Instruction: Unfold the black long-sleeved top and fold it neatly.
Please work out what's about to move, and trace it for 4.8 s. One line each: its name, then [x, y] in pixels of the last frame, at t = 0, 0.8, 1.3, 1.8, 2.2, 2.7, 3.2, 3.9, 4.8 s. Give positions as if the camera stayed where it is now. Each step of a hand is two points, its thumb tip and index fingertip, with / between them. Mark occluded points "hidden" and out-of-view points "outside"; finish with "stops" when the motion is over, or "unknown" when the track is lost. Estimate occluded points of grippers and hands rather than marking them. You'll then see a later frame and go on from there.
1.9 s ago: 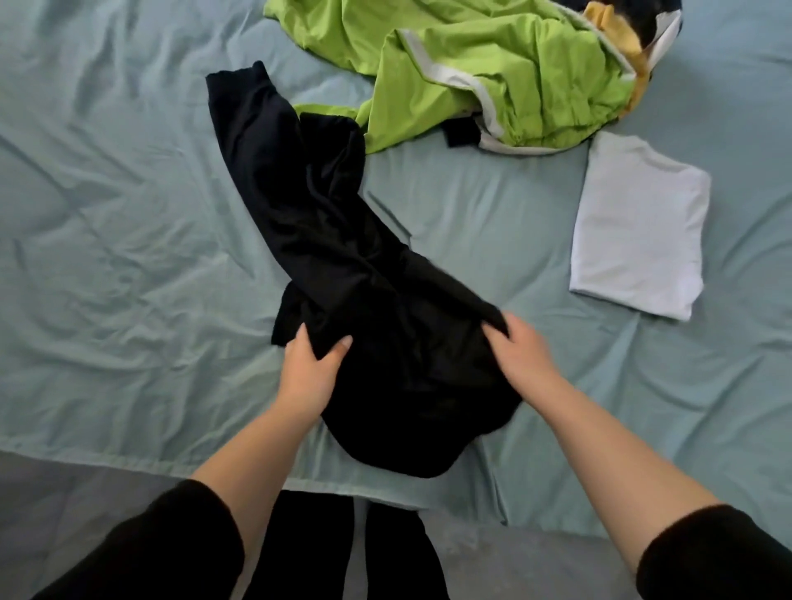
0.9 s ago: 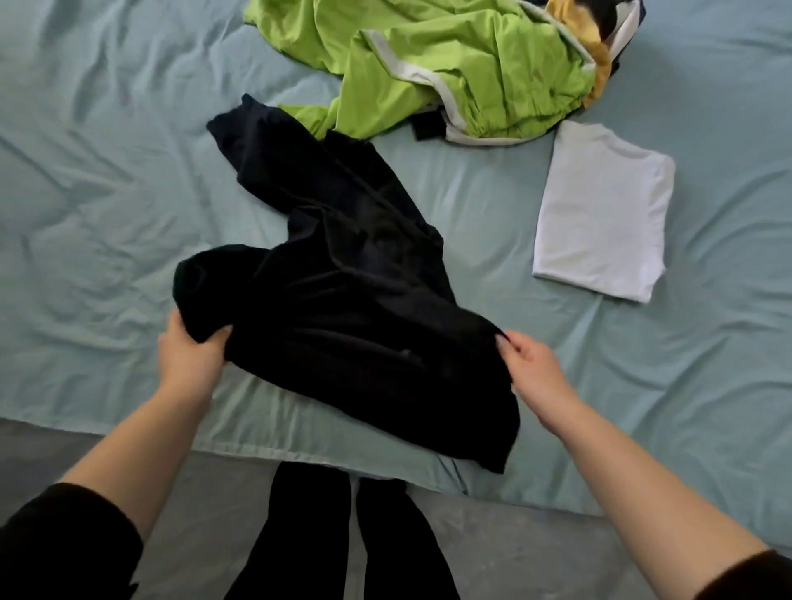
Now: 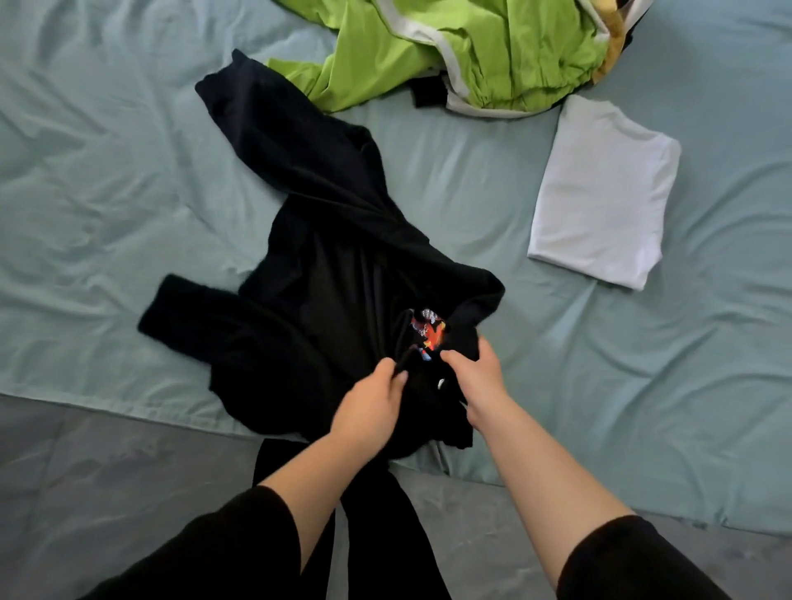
black long-sleeved top: [346, 309] [365, 349] [388, 369] [383, 245] [343, 107] [332, 112] [336, 125] [310, 234] [305, 258]
left hand: [405, 373]/[395, 383] [378, 345]/[368, 340] [379, 287]/[339, 284] [220, 116]/[231, 112] [213, 78]/[161, 18] [288, 233]/[295, 173] [267, 200]/[271, 177] [175, 359]/[209, 335] [189, 346]/[179, 327]
right hand: [441, 354]/[456, 327] [419, 340]/[459, 304] [440, 315]/[450, 318] [479, 161]/[479, 149] [415, 58]/[449, 6] [353, 250]/[357, 211] [430, 292]/[417, 281] [420, 395]/[395, 372] [240, 384]/[260, 348]

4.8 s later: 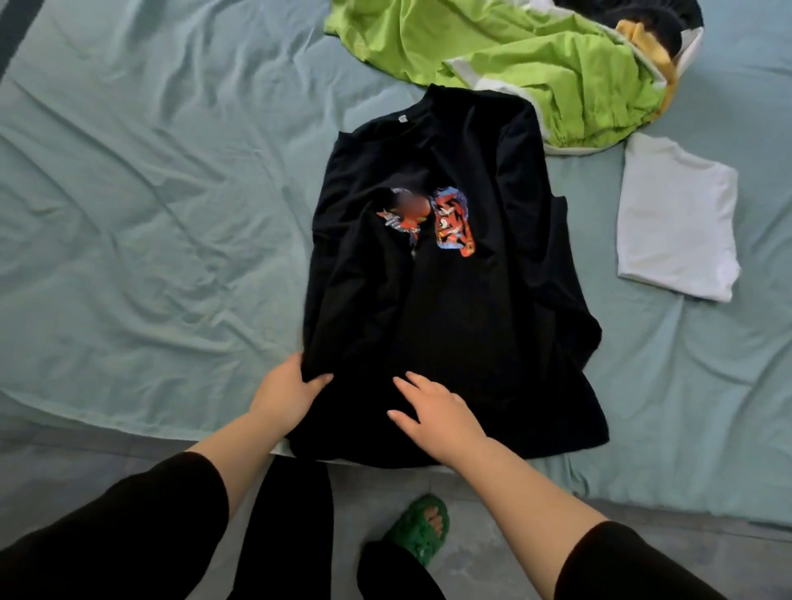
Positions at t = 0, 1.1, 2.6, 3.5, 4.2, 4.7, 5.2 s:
black long-sleeved top: [439, 285] [365, 225] [361, 252] [384, 258] [390, 267] [414, 279] [425, 287]
left hand: [329, 375]/[310, 357] [123, 217]/[154, 203] [193, 227]/[174, 191] [254, 352]/[263, 358] [260, 382]/[225, 343] [501, 437]/[486, 390] [519, 416]/[541, 388]
right hand: [390, 409]/[394, 374] [213, 280]/[193, 278] [269, 208]/[272, 172] [336, 379]/[322, 394] [444, 422]/[443, 433] [571, 408]/[558, 405] [574, 375]/[576, 375]

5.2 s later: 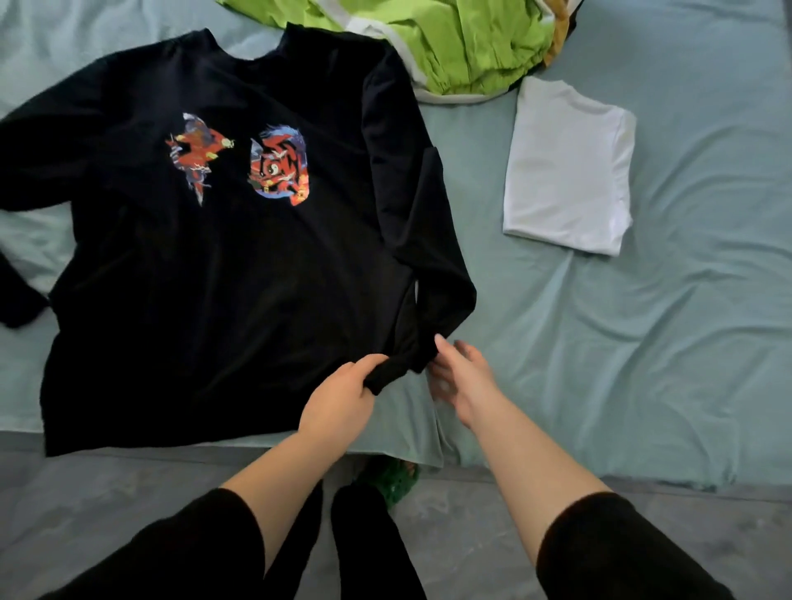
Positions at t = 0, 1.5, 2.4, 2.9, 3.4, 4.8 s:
black long-sleeved top: [241, 247] [264, 262] [270, 257] [266, 248] [304, 242] [514, 128]
left hand: [365, 384]/[392, 354] [426, 439]/[435, 386] [422, 383]/[355, 322] [452, 279]/[405, 216] [462, 234]/[425, 198] [777, 152]/[768, 103]
right hand: [434, 338]/[448, 339] [454, 332]/[457, 345] [404, 349]/[410, 304] [505, 202]/[520, 189] [579, 148]/[568, 142] outside

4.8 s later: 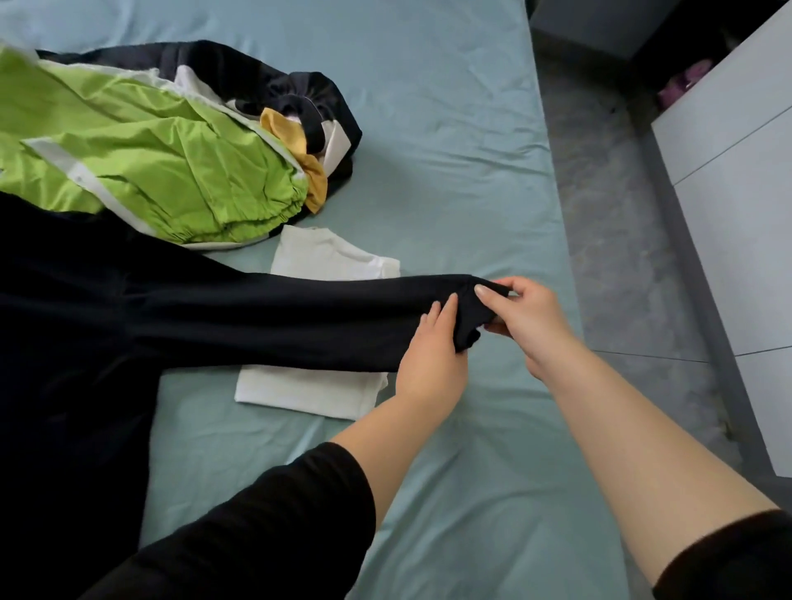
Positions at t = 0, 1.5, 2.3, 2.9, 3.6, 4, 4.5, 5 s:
black long-sleeved top: [68, 359] outside outside outside outside outside outside outside
left hand: [462, 340]/[454, 289] outside outside [136, 228]/[138, 228] outside outside outside outside
right hand: [478, 285]/[483, 287] [1, 356]/[9, 356] [81, 364]/[92, 367] [125, 374]/[123, 380] [17, 342]/[64, 299] outside/[56, 298] outside outside

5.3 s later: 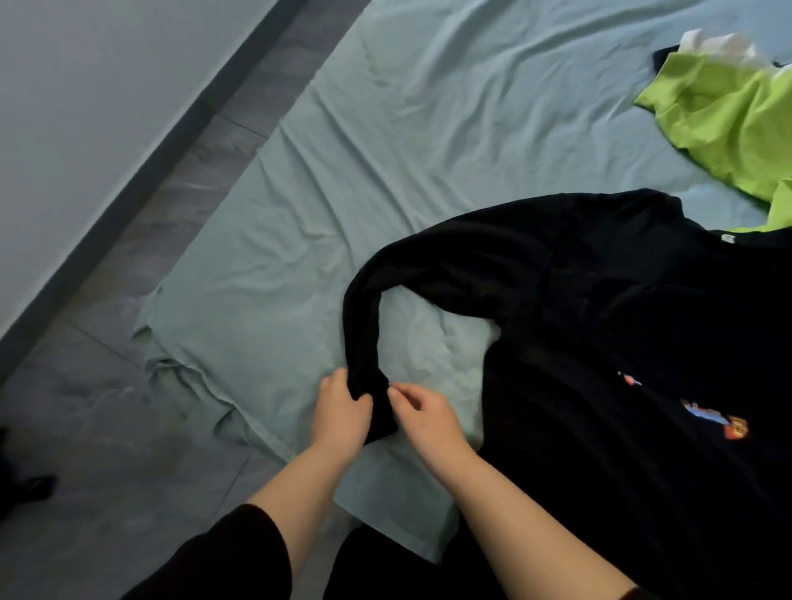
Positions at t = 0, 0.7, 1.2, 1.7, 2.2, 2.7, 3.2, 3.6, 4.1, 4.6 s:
black long-sleeved top: [662, 433] [657, 419] [570, 335] [537, 322] [591, 358] [674, 443] [627, 430] [630, 424] [649, 425] [670, 440]
left hand: [364, 394]/[359, 385] [298, 319]/[294, 311] [169, 202]/[177, 196] [190, 229]/[194, 235] [269, 202]/[288, 217] [501, 315]/[492, 251] [668, 377]/[692, 336] [677, 384]/[686, 350] [612, 332]/[592, 274] [626, 462]/[582, 378]
right hand: [389, 386]/[383, 382] [362, 357]/[359, 349] [268, 275]/[268, 280] [260, 285]/[290, 242] [283, 253]/[306, 213] [639, 326]/[636, 317] outside outside [744, 376]/[780, 349] [677, 451]/[724, 423]

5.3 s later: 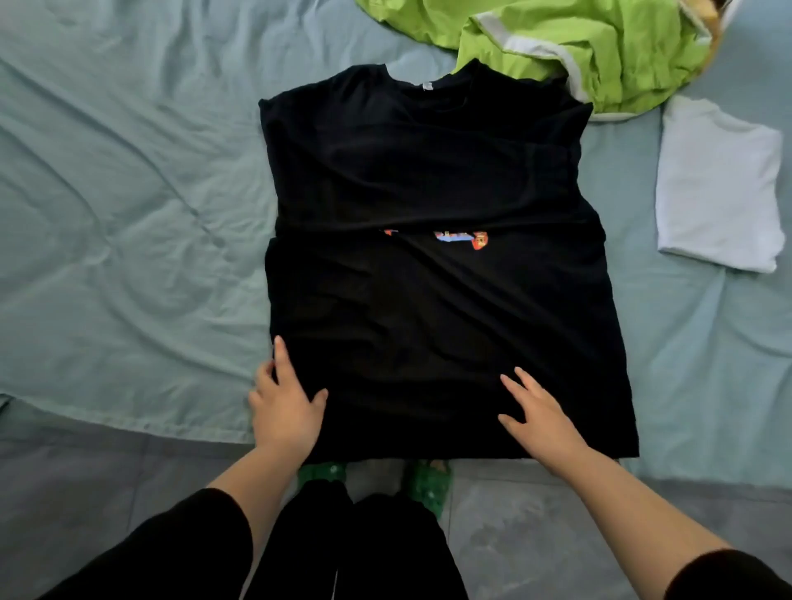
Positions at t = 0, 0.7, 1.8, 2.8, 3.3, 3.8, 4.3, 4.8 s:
black long-sleeved top: [439, 266] [451, 274] [437, 274] [438, 282] [443, 258] [428, 240] [424, 233] [422, 218]
left hand: [323, 386]/[274, 340] [299, 427]/[307, 432] [437, 455]/[429, 463] [357, 468]/[341, 469] [351, 379]/[344, 388] [359, 298]/[349, 276] [359, 246]/[343, 244] [348, 131]/[336, 129]
right hand: [498, 410]/[503, 376] [423, 459]/[415, 458] [564, 435]/[557, 436] [594, 460]/[594, 463] [611, 388]/[616, 396] [534, 302]/[532, 286] [536, 248]/[535, 244] [522, 138]/[518, 140]

